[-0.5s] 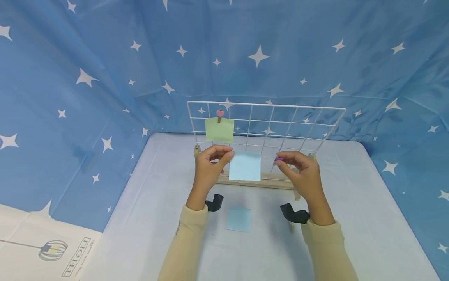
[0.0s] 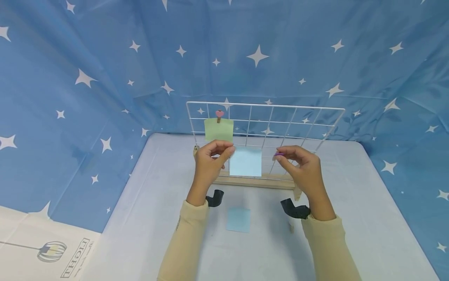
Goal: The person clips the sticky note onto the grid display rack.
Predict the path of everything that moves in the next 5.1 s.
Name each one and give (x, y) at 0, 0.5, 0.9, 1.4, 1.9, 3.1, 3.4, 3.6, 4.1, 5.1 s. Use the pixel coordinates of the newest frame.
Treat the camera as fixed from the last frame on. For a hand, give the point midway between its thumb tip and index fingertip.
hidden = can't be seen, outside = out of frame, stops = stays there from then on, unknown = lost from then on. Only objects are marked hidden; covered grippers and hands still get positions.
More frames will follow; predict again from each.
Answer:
light blue sticky note: (246, 162) (248, 157) (250, 154) (253, 151) (255, 147) (258, 140) (258, 138) stops
purple heart clip: (276, 155) (278, 149) (278, 146) (279, 144) (279, 139) (276, 129) (275, 127) (273, 125) (270, 122) (261, 120)
left hand: (237, 147) (239, 142) (241, 139) (244, 136) (246, 133) (250, 125) (249, 123) stops
right hand: (281, 155) (283, 150) (284, 146) (284, 144) (285, 139) (282, 128) (281, 126) (280, 124) (276, 122) (268, 117)

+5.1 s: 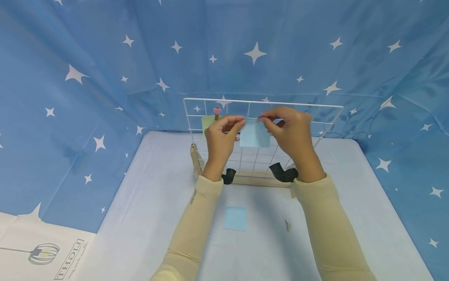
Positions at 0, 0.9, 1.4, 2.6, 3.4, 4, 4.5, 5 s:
left hand: (248, 120) (248, 119) (246, 120) (242, 143) (236, 160) (235, 169) (233, 178) (233, 184)
right hand: (266, 116) (264, 113) (273, 118) (285, 143) (290, 161) (291, 170) (291, 177) (292, 185)

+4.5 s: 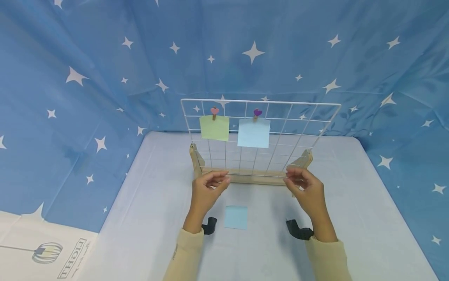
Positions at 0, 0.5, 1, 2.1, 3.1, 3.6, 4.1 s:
left hand: (232, 177) (232, 183) (232, 189) (231, 197) (231, 205) (231, 207) (230, 209)
right hand: (290, 176) (291, 184) (291, 192) (295, 206) (294, 215) (293, 221) (292, 224)

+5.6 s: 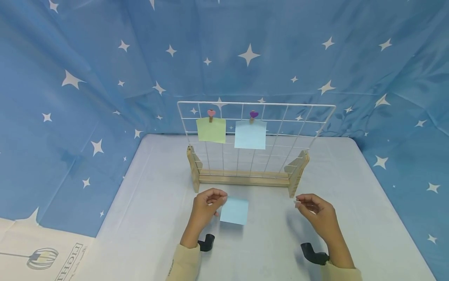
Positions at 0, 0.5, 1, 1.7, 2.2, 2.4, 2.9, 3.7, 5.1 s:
light blue sticky note: (234, 211) (237, 206) (241, 201) (252, 194) (257, 188) (259, 185) (264, 176) (269, 168) (284, 153)
white heart clip: (297, 204) (299, 200) (298, 193) (297, 184) (298, 180) (298, 179) (299, 174) (301, 165) (310, 147)
left hand: (230, 198) (232, 192) (235, 188) (246, 180) (250, 173) (251, 170) (255, 161) (260, 152) (276, 138)
right hand: (300, 202) (302, 198) (302, 194) (302, 184) (302, 178) (302, 178) (303, 173) (306, 164) (315, 145)

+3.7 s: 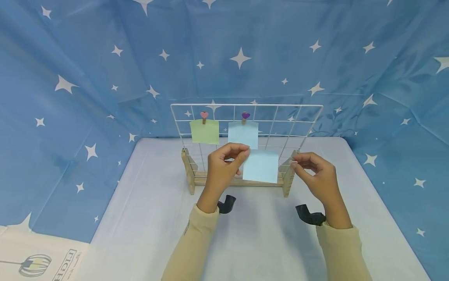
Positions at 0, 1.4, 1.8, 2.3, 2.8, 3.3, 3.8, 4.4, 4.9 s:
light blue sticky note: (261, 166) (275, 152) (277, 149) (279, 144) (280, 141) (283, 138) (283, 137) stops
white heart clip: (293, 164) (300, 146) (302, 142) (303, 137) (300, 132) (298, 127) (296, 124) (295, 120) (289, 119)
left hand: (252, 151) (268, 137) (270, 134) (271, 131) (272, 129) (276, 125) stops
right hand: (297, 162) (305, 144) (309, 138) (311, 134) (310, 128) (307, 124) (304, 122) (304, 119) (299, 117)

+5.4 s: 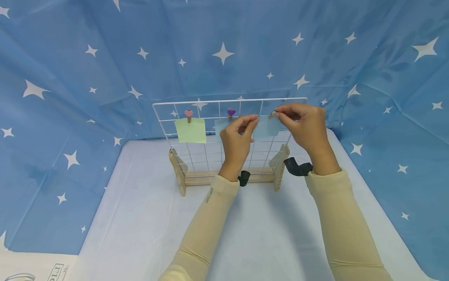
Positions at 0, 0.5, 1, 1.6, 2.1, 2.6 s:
left hand: (262, 118) (261, 117) (261, 117) (259, 121) (258, 126) (250, 137)
right hand: (281, 111) (280, 108) (282, 110) (285, 116) (287, 127) (288, 136)

